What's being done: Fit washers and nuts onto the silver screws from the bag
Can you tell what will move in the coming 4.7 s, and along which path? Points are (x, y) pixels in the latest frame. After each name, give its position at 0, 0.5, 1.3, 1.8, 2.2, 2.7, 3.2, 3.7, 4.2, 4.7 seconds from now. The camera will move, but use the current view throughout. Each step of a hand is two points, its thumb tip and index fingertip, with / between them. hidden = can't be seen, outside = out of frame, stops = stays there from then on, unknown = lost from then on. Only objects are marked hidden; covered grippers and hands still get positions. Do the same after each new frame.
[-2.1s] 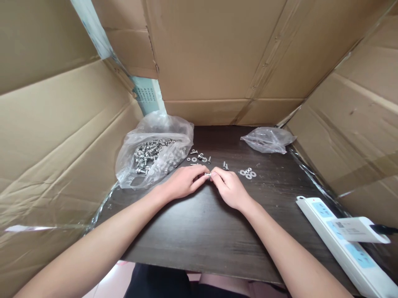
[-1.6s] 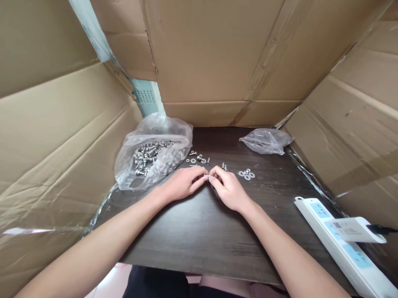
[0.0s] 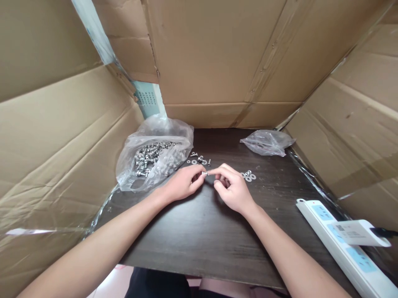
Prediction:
small silver washer: (188, 161) (188, 161) (188, 161) (188, 161) (194, 165) (202, 169) (210, 174) stops
right hand: (217, 180)/(211, 181) (219, 180)/(212, 180) (211, 179)/(208, 176) (207, 163)/(200, 165) (189, 160)/(188, 161) (208, 168)/(202, 167) (211, 176)/(209, 173) stops

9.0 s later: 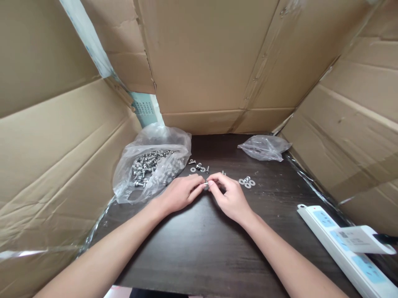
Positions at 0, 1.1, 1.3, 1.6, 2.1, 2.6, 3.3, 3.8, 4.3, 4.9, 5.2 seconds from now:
right hand: (210, 182)/(208, 184) (211, 181)/(211, 187) (211, 182)/(212, 188) (211, 185)/(211, 191) (208, 185)/(209, 192) (209, 183)/(212, 193) (211, 184)/(211, 187) (210, 179)/(215, 195) (210, 181)/(215, 193) (209, 183)/(209, 189) (208, 185)/(207, 187)

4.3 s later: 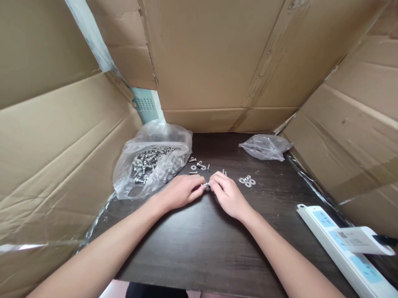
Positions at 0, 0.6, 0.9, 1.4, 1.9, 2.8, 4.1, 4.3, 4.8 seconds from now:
left hand: (205, 187)/(198, 191) (205, 186)/(198, 191) (204, 184)/(200, 189) (207, 190)/(208, 179) (205, 187)/(206, 181) (203, 185)/(204, 179) (203, 184)/(203, 185) stops
right hand: (211, 179)/(215, 191) (209, 181)/(209, 187) (208, 183)/(207, 185) (209, 179)/(211, 188) (210, 178)/(212, 188) (210, 177)/(212, 186) (210, 177)/(211, 186) stops

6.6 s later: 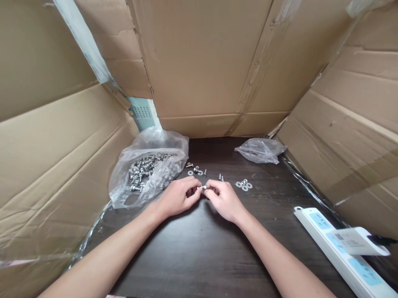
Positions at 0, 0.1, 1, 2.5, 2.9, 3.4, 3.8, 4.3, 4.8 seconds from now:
right hand: (205, 190)/(211, 197) (207, 189)/(209, 194) (205, 188)/(204, 191) (206, 186)/(205, 189) (206, 186)/(205, 186) stops

